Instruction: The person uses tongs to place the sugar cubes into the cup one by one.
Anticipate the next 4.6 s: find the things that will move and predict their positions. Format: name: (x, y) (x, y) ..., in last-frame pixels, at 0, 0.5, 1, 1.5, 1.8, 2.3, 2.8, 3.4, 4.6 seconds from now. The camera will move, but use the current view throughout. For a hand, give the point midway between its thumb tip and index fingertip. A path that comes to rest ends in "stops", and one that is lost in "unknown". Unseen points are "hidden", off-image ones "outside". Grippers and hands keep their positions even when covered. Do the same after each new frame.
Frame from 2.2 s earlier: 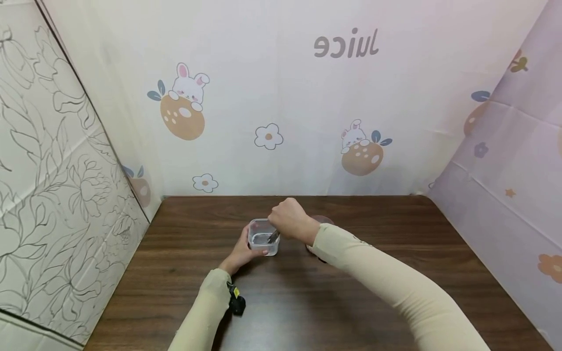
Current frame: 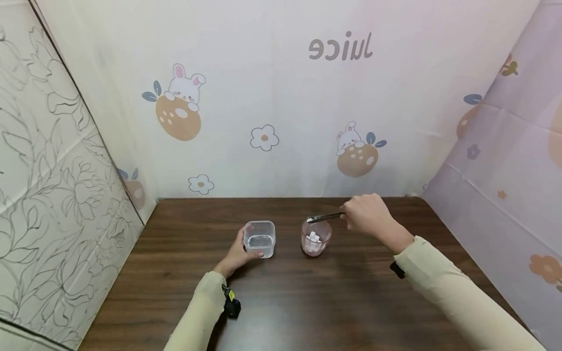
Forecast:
metal tongs: (332, 215) (334, 227) (330, 231) (331, 230) (333, 228) (325, 237) (315, 255) (312, 269) (308, 275)
white sugar cube: (310, 220) (313, 231) (310, 233) (311, 233) hidden hidden hidden hidden hidden
right hand: (357, 218) (359, 228) (352, 231) (354, 232) (357, 231) (347, 240) (336, 258) (331, 270) (328, 280)

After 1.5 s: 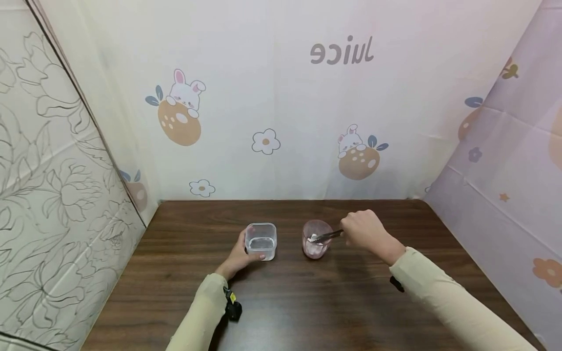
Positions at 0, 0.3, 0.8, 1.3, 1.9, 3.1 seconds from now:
metal tongs: (334, 234) (336, 231) (329, 241) (318, 259) (315, 273) (311, 279)
right hand: (357, 235) (360, 234) (350, 244) (340, 262) (334, 274) (331, 284)

